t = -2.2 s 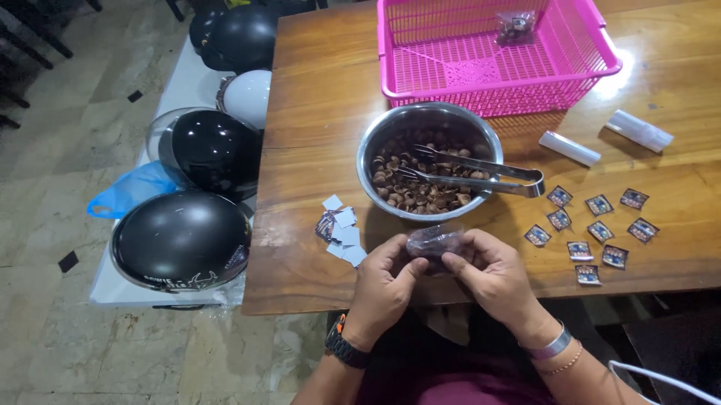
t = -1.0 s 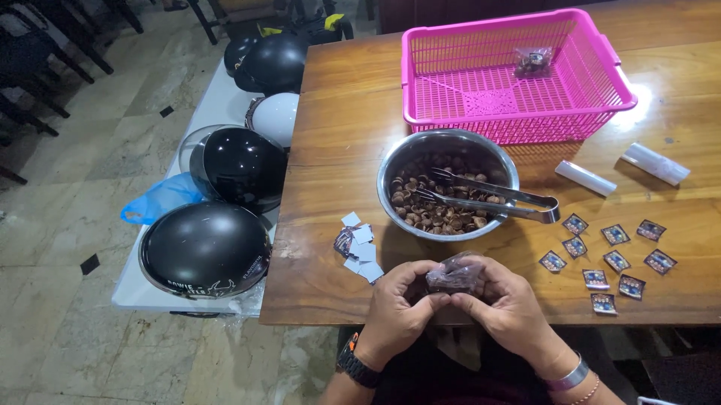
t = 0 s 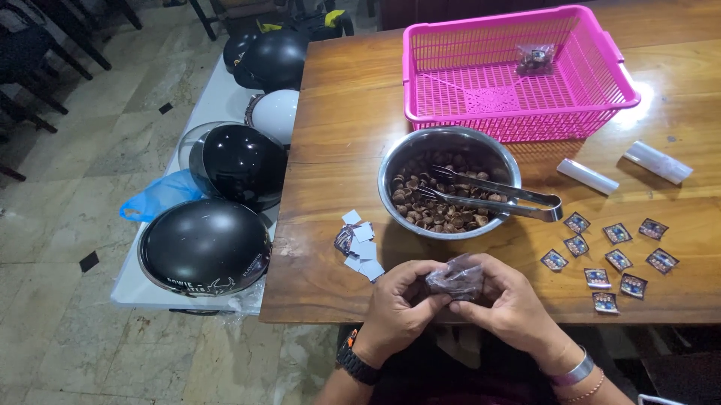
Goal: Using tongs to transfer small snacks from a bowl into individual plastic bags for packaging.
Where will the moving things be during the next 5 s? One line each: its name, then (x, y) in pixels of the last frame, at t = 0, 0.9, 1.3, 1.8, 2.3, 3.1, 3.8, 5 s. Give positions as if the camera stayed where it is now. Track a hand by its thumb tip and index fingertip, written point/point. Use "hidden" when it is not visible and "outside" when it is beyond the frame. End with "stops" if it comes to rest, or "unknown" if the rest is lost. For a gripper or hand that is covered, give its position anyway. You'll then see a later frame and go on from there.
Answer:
right hand: (451, 307)/(451, 266) (451, 301)/(452, 278) (454, 297)/(452, 282) (454, 301)/(450, 278) (451, 302)/(450, 274) (456, 295)/(454, 273) stops

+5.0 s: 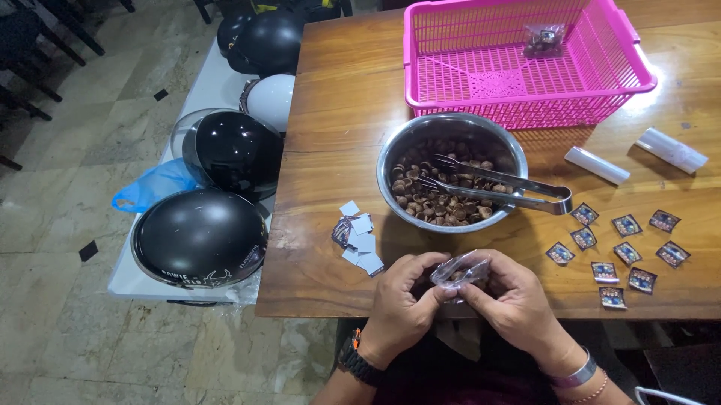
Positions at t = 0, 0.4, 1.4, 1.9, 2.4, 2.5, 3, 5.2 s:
small clear plastic bag of snacks: (460, 275) (461, 275) (476, 350) (471, 364) (469, 388) (470, 395) (459, 340) (440, 261)
left hand: (453, 286)/(447, 259) (449, 280)/(450, 266) (470, 370)/(478, 334) (460, 391)/(457, 383) (446, 371)/(442, 368) (444, 382)/(445, 378) (437, 315)/(449, 322) (444, 287)/(449, 259)
right hand: (460, 288)/(460, 264) (470, 297)/(492, 238) (489, 331)/(492, 343) (488, 358)/(498, 368) outside outside (492, 306)/(492, 317) (504, 369)/(540, 381)

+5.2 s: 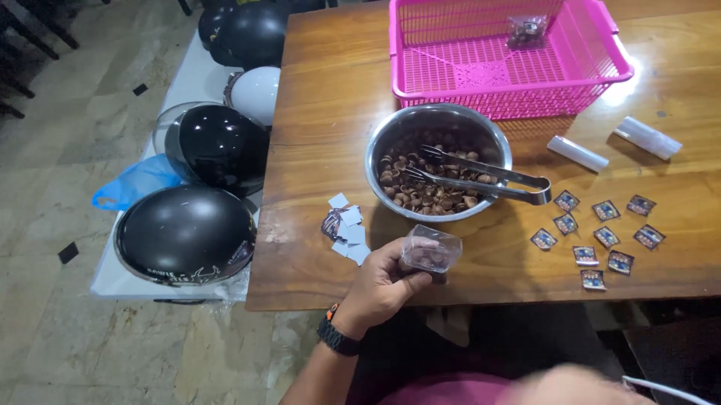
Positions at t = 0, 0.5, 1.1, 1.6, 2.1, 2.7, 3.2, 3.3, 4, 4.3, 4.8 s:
small clear plastic bag of snacks: (429, 254) (435, 256) (432, 255) (431, 256) (426, 252) (428, 252) (427, 252) (428, 252) (415, 242) (424, 247) (424, 248)
metal tongs: (482, 178) (484, 175) (452, 154) (464, 142) (494, 137) (522, 133) (467, 129) (465, 130) (560, 144) (564, 171) (554, 139)
left hand: (433, 280)/(438, 252) (436, 278)/(437, 248) (434, 277)/(435, 247) (432, 276)/(434, 247) (427, 274)/(429, 243) (429, 273)/(433, 246) (427, 274)/(431, 246) (427, 274)/(431, 245) (421, 262)/(417, 231) (426, 266)/(423, 234) (425, 267)/(422, 233)
right hand: (493, 357)/(527, 368) (511, 201)/(518, 167) (446, 173)/(475, 126) (445, 151)/(478, 119) (478, 144)/(515, 113) (521, 129)/(556, 108) (452, 131)/(484, 109) (450, 135)/(481, 109) (578, 139)/(614, 98) (578, 175)/(618, 127) (561, 145)/(598, 111)

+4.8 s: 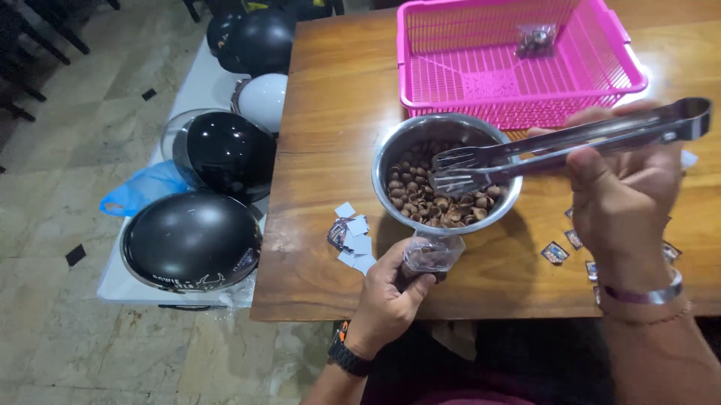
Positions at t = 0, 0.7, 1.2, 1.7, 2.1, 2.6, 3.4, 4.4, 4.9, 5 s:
small clear plastic bag of snacks: (431, 255) (431, 256) (453, 272) (464, 266) (458, 268) (456, 269) (459, 273) (464, 272) stops
metal tongs: (569, 147) (493, 161) stops
left hand: (432, 276)/(429, 241) (432, 275)/(432, 244) (446, 288)/(450, 256) (455, 287)/(448, 261) (442, 278)/(441, 262) (442, 277)/(443, 263) (452, 285)/(442, 274) (446, 287)/(446, 268) (448, 292)/(445, 272) (450, 294)/(446, 274)
right hand: (575, 153)/(614, 118) (512, 162)/(539, 150) (459, 299)/(458, 252) (468, 276)/(470, 263) (462, 279)/(467, 269) (459, 283)/(465, 271) (454, 290)/(458, 271) (452, 293)/(457, 266) stops

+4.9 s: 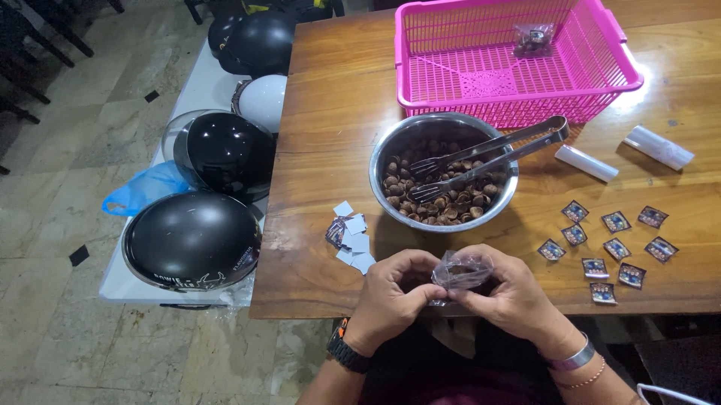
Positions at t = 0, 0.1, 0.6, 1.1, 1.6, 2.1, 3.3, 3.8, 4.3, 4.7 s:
small clear plastic bag of snacks: (461, 273) (463, 273) (462, 275) (455, 273) (454, 273) (453, 278) (456, 348) (456, 359) (439, 359) (440, 359)
left hand: (445, 289)/(442, 269) (447, 290)/(443, 270) (442, 288)/(443, 272) (439, 283)/(437, 268) (444, 285)/(439, 265) (439, 277)/(438, 274) (435, 336)/(437, 341) (442, 340)/(438, 347) (413, 323)/(414, 333) (425, 323)/(425, 328)
right hand: (448, 293)/(448, 263) (449, 292)/(450, 262) (450, 291)/(453, 262) (451, 294)/(453, 260) (453, 289)/(455, 264) (452, 294)/(451, 264) (439, 364)/(438, 369) (439, 371)/(434, 374) (440, 376)/(429, 366) (441, 378)/(428, 362)

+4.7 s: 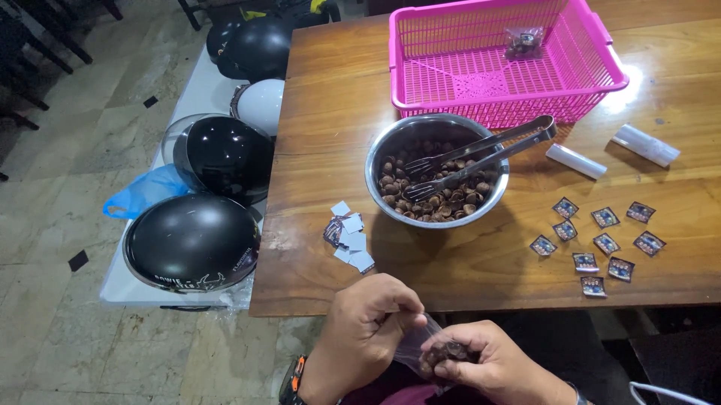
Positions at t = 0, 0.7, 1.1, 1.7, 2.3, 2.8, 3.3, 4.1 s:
small clear plastic bag of snacks: (434, 349) (437, 343) (432, 328) (439, 320) (455, 336) (456, 340) (446, 354) (464, 333)
left hand: (418, 313)/(417, 317) (409, 294)/(421, 298) (416, 266)/(400, 266) (420, 302)/(416, 290) (459, 319)/(453, 322) (458, 321)/(449, 331) (443, 330)/(429, 340) (448, 315)/(451, 315)
right hand: (436, 369)/(423, 355) (441, 367)/(426, 349) (443, 358)/(429, 337) (447, 348)/(431, 331) (449, 360)/(435, 352) (446, 353)/(428, 364) (445, 358)/(428, 367) (472, 327)/(452, 330)

